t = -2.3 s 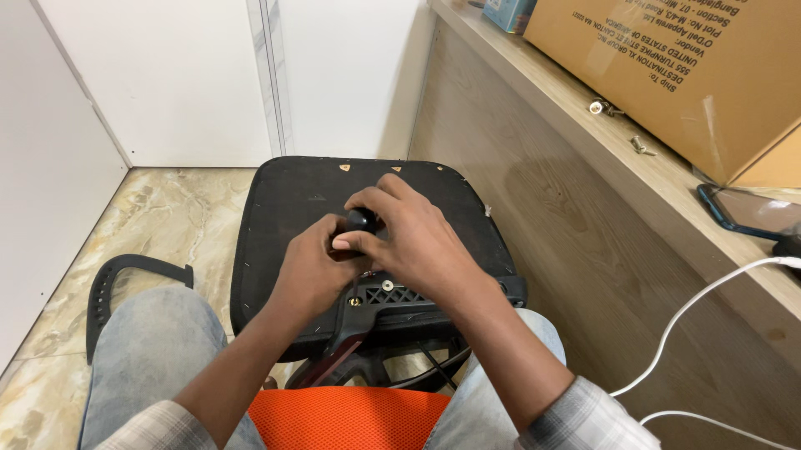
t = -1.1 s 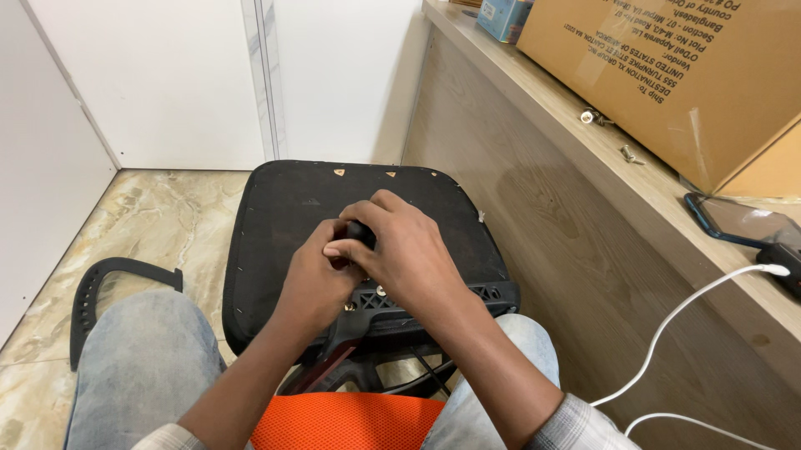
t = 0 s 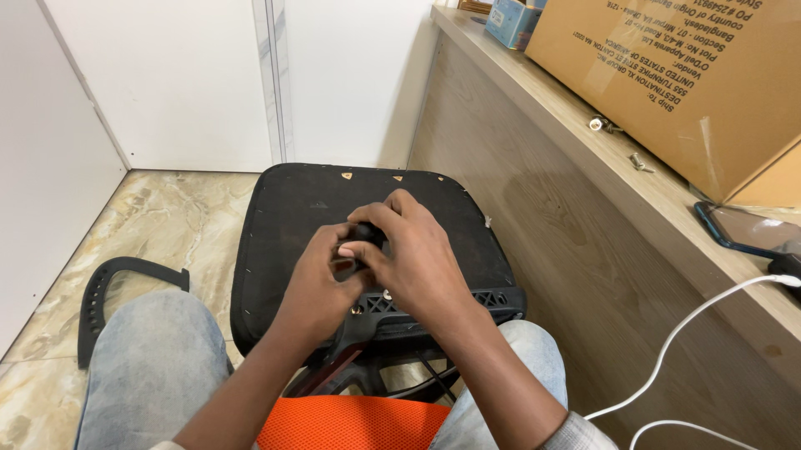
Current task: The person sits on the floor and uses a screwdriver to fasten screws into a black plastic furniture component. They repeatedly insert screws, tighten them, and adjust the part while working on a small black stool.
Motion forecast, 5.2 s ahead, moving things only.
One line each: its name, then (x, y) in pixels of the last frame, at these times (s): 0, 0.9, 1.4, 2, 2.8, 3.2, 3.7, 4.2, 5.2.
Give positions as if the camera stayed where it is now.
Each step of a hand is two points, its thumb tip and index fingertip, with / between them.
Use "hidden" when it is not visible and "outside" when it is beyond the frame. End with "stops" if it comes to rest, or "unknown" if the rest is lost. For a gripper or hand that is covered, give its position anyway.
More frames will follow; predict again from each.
black-handled screwdriver: (362, 243) (349, 240) (378, 228) (372, 245) (358, 251) (351, 253) (363, 244) (360, 240) (365, 236)
left hand: (361, 262)/(356, 235) (354, 259)/(348, 228) (352, 304)/(354, 284) (359, 311)/(357, 303) (356, 271)/(362, 264) (362, 272)/(353, 248) (370, 270)/(361, 232) (367, 263)/(359, 231) (380, 273)/(377, 229)
right hand: (353, 254)/(363, 227) (356, 254)/(339, 206) (391, 221)/(387, 185) (376, 243)/(372, 204) (350, 247)/(329, 209) (352, 267)/(328, 221) (364, 246)/(359, 224) (359, 256)/(366, 231) (353, 245)/(379, 226)

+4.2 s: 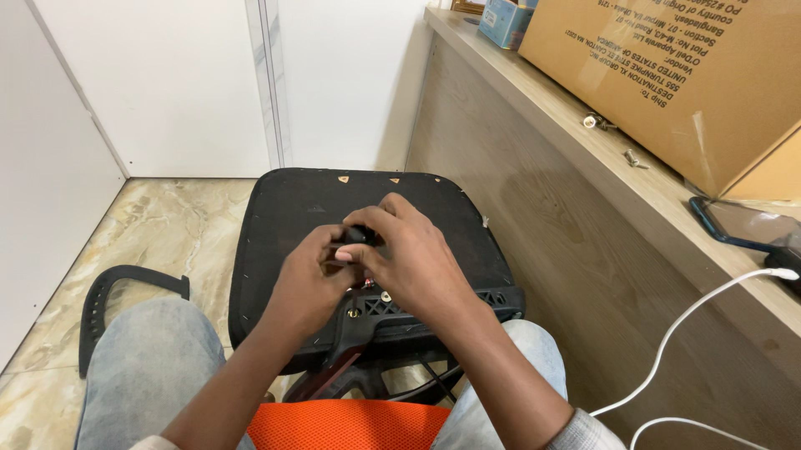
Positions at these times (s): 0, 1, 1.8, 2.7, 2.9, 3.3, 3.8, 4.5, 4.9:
black-handled screwdriver: (354, 244) (359, 240) (367, 247) (355, 254) (373, 243) (369, 259) (365, 258) stops
left hand: (362, 267)/(354, 235) (375, 277)/(372, 232) (364, 271)/(374, 246) (362, 279)/(366, 267) (373, 272)/(374, 250) (350, 324)/(355, 308) (337, 316)/(335, 294) (344, 321)/(350, 311) (353, 318)/(350, 313)
right hand: (353, 259)/(360, 235) (347, 249)/(373, 229) (356, 254)/(362, 226) (359, 258)/(346, 226) (364, 249)/(378, 213) (391, 251)/(366, 210) (368, 250)/(356, 210) (357, 256)/(359, 220) (352, 258)/(352, 223)

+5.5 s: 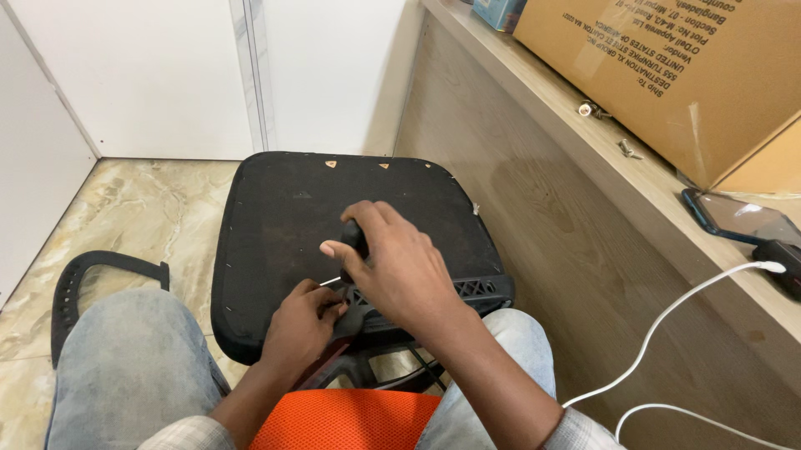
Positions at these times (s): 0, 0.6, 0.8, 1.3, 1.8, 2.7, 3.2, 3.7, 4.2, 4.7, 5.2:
black-handled screwdriver: (350, 245) (345, 246) (339, 249) (342, 247) (337, 253) (354, 246) (359, 246) (342, 250) (332, 249) (334, 239) (335, 241)
left hand: (341, 306)/(337, 304) (336, 304)/(336, 302) (337, 305)/(337, 300) (342, 309)/(338, 307) (335, 303)/(334, 295) (337, 310)/(334, 302) (333, 310)/(339, 302) (342, 306)/(337, 304) (341, 308)/(327, 295) (338, 267)/(340, 252) (342, 269)/(343, 265)
right hand: (327, 251)/(355, 227) (343, 253)/(340, 211) (339, 258)/(329, 221) (340, 250)/(329, 211) (341, 259)/(320, 223) (355, 237)/(344, 195) (348, 243)/(354, 197) (351, 243)/(315, 208) (335, 246)/(306, 209) (327, 242)/(321, 192) (313, 248)/(313, 210)

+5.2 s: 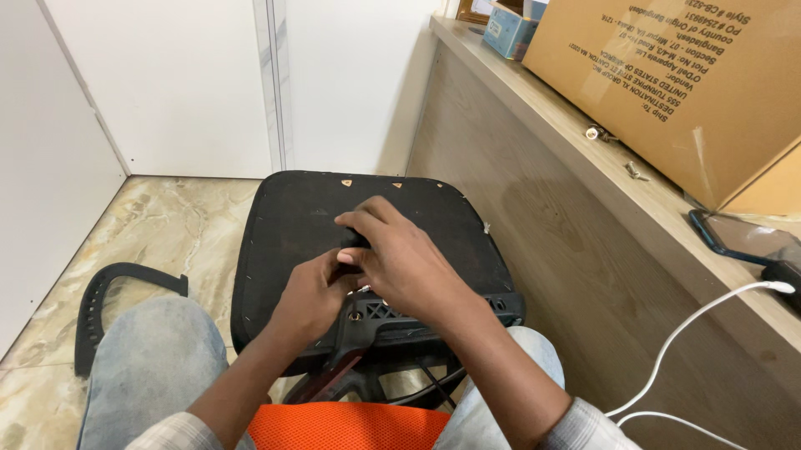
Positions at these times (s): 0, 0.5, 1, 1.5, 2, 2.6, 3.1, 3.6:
black-handled screwdriver: (354, 249) (352, 255) (353, 247) (349, 249) (340, 259) (359, 246) (363, 247) (343, 256)
left hand: (360, 277)/(360, 274) (356, 282)/(350, 268) (350, 312)/(350, 305) (356, 309)/(351, 307) (359, 314)/(354, 309) (359, 276)/(365, 272) (369, 275)/(367, 274) (346, 319)/(350, 309)
right hand: (336, 253)/(337, 219) (348, 261)/(331, 215) (351, 239)/(333, 206) (343, 252)/(323, 210) (334, 268)/(307, 237) (343, 251)/(363, 211) (341, 253)/(374, 239) (340, 277)/(333, 222)

